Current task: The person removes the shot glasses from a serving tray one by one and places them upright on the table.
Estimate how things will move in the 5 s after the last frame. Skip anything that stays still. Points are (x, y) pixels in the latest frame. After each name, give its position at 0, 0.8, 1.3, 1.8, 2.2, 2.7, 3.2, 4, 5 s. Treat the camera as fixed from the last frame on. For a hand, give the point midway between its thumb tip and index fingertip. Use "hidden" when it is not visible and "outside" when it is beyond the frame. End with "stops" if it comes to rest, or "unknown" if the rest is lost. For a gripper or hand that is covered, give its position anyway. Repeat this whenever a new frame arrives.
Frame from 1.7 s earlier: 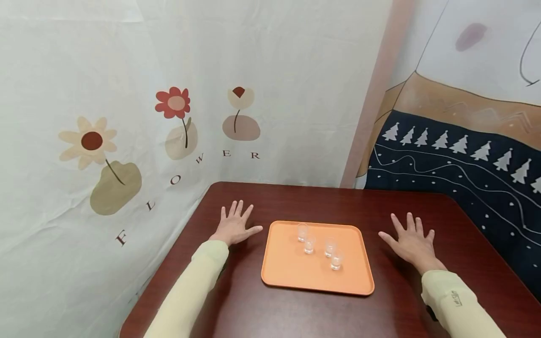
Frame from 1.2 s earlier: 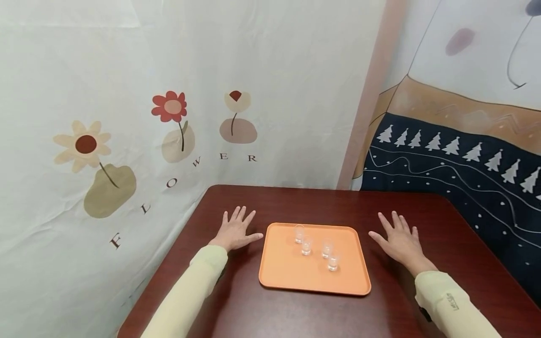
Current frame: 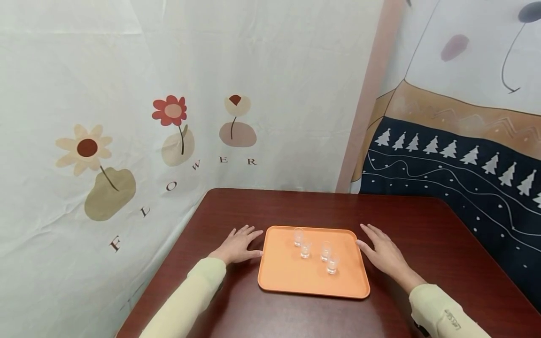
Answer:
clear shot glass: (332, 267) (332, 267) (332, 267) (332, 267) (332, 265) (335, 266) (349, 246) (374, 221) (368, 225)
right hand: (352, 234) (334, 248) (328, 257) (325, 261) (324, 262) (326, 263) (340, 246) (369, 219) (364, 224)

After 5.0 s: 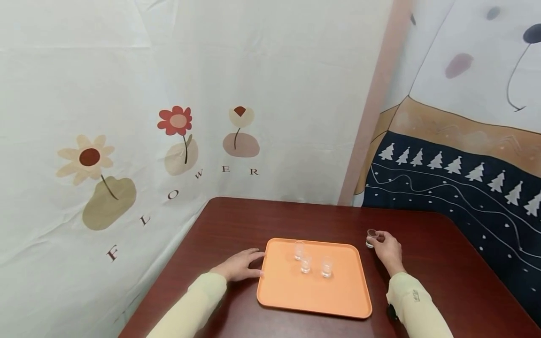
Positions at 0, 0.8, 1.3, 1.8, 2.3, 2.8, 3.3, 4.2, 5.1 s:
clear shot glass: (326, 269) (326, 269) (326, 269) (326, 269) (326, 269) (326, 269) (327, 267) (334, 263) (364, 248)
right hand: (367, 237) (374, 232) (360, 237) (340, 254) (322, 262) (322, 264) (320, 265) (326, 258) (357, 245)

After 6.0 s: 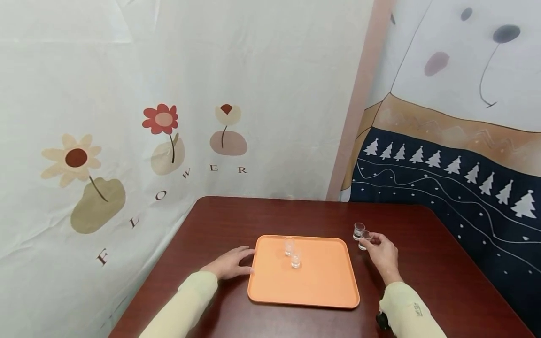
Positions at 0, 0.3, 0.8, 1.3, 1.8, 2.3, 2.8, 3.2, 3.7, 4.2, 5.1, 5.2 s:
clear shot glass: (296, 260) (296, 260) (296, 260) (296, 260) (296, 260) (296, 260) (296, 260) (296, 260) (296, 260) (295, 259) (302, 256) (305, 252)
right hand: (359, 240) (359, 240) (358, 240) (365, 234) (362, 232) (343, 231) (326, 236) (311, 241) (292, 250) (288, 253) (294, 252) (297, 249)

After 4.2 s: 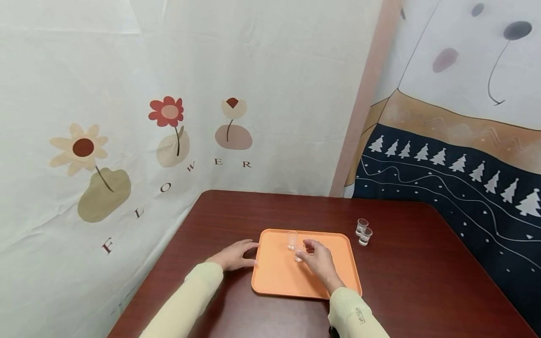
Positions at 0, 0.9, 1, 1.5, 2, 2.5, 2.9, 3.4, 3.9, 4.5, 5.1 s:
clear shot glass: (299, 253) (306, 251) (310, 247) (328, 236) (339, 237) (354, 242) (363, 246) (369, 248) stops
right hand: (292, 248) (298, 247) (301, 244) (321, 235) (333, 236) (348, 240) (358, 243) (365, 246) (364, 246) (368, 241) (368, 232)

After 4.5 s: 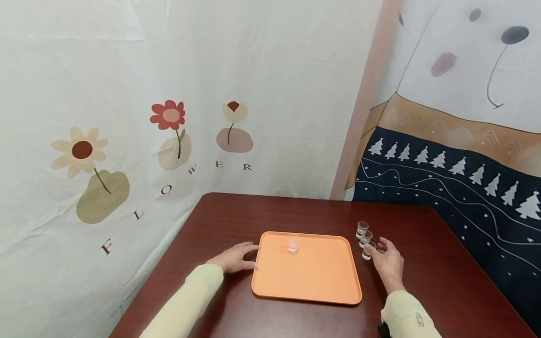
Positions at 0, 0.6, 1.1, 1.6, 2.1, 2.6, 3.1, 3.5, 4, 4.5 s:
clear shot glass: (292, 244) (292, 244) (292, 244) (292, 244) (292, 244) (292, 244) (292, 244) (293, 244) (298, 245) (312, 241)
right hand: (368, 244) (368, 234) (351, 228) (329, 230) (308, 234) (292, 239) (285, 240) (286, 242) (292, 243) (306, 240)

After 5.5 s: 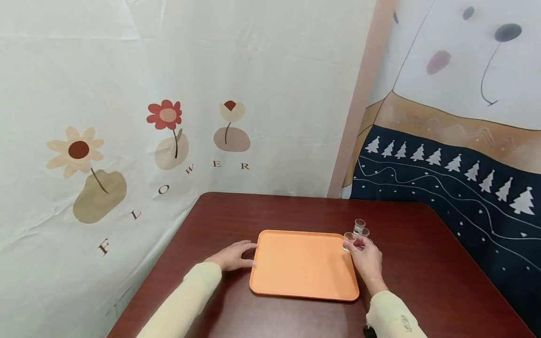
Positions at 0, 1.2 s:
clear shot glass: (348, 242) (367, 260)
right hand: (342, 241) (362, 257)

